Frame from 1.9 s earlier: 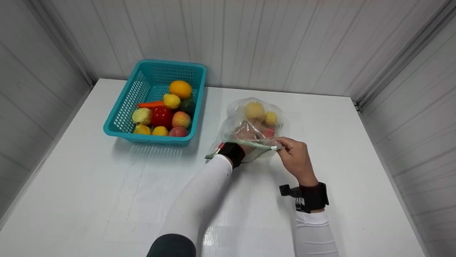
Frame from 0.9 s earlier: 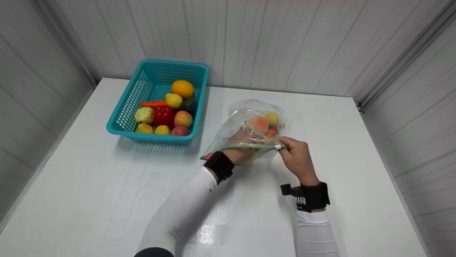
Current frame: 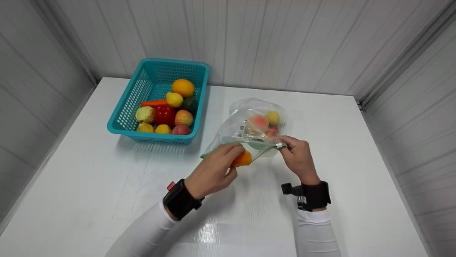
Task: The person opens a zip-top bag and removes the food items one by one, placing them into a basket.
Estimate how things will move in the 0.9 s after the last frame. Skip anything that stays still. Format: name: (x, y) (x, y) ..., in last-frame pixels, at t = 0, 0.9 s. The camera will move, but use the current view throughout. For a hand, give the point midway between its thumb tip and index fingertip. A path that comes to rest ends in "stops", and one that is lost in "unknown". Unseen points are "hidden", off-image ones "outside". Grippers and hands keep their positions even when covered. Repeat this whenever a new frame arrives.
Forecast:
red-orange mango: (242, 158) (169, 95)
left hand: (237, 158) (170, 93)

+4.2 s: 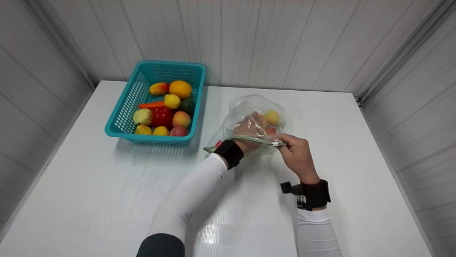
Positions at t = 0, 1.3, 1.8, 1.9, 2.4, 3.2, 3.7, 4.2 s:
large yellow-pink peach: (257, 122) (257, 122) (253, 126) (252, 127) (246, 132) (243, 140) (238, 150) (229, 155)
left hand: (263, 126) (264, 126) (259, 128) (258, 129) (251, 131) (245, 135) (238, 145) (229, 151)

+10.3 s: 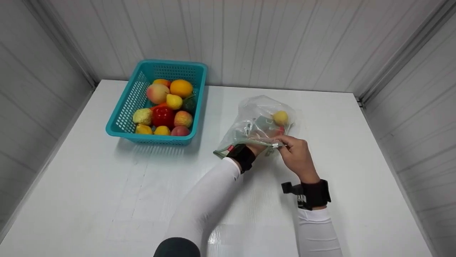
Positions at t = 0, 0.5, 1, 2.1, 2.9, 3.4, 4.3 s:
red-orange chili pepper: (279, 131) hidden hidden (255, 136) (242, 153) (230, 145) hidden

